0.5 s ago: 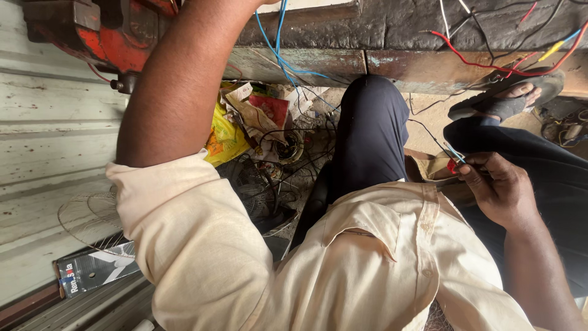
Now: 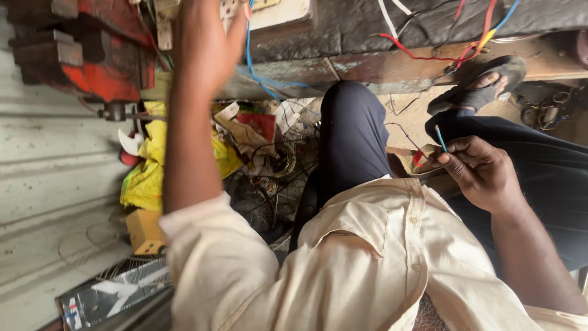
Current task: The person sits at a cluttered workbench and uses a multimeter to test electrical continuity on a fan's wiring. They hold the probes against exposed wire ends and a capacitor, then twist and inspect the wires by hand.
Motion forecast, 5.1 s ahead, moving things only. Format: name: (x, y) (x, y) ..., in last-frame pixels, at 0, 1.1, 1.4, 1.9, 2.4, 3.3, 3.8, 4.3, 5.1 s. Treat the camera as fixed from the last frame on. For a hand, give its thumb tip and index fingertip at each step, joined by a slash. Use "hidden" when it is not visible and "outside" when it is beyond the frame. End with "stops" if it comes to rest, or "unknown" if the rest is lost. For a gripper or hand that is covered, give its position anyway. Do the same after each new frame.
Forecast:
small capacitor with blue and black leads and red tag: (438, 150) (368, 109) (361, 119) (374, 115) (435, 137) (441, 149) (434, 146) (443, 150) (444, 145)
long red wire: (441, 59) (441, 59) (441, 59) (502, 61) (522, 98) (512, 115) (507, 110) (510, 110) (499, 108)
left hand: (243, 3)/outside (372, 101)/(377, 99) (356, 97)/(360, 94) (387, 112)/(394, 106) (450, 156)/(451, 150) (460, 171)/(466, 162) (453, 168)/(453, 162) (454, 161)/(457, 150) (439, 151)/(453, 140)
right hand: (443, 157)/(444, 154) (399, 113)/(399, 97) (395, 63)/(391, 30) (426, 115)/(417, 98) (457, 155)/(460, 157) (478, 167)/(493, 164) (460, 168)/(472, 161) (464, 153)/(475, 154) (459, 155)/(458, 148)

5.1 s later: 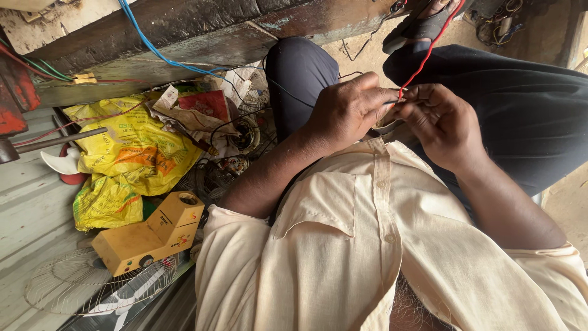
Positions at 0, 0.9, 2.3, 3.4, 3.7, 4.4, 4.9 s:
small capacitor with blue and black leads and red tag: (390, 102) (380, 104) (367, 67) (364, 70) (361, 73) (366, 78) (358, 78)
long red wire: (428, 52) (425, 51) outside hidden hidden hidden hidden
left hand: (387, 109)/(397, 94) (385, 110)/(389, 96) (375, 2)/outside (299, 10)/outside (265, 107)/(263, 98) (331, 11)/outside (327, 12)/outside
right hand: (406, 110)/(404, 102) (400, 110)/(402, 100) (366, 117)/(373, 101) outside outside outside/(353, 3) (340, 0)/(347, 3)

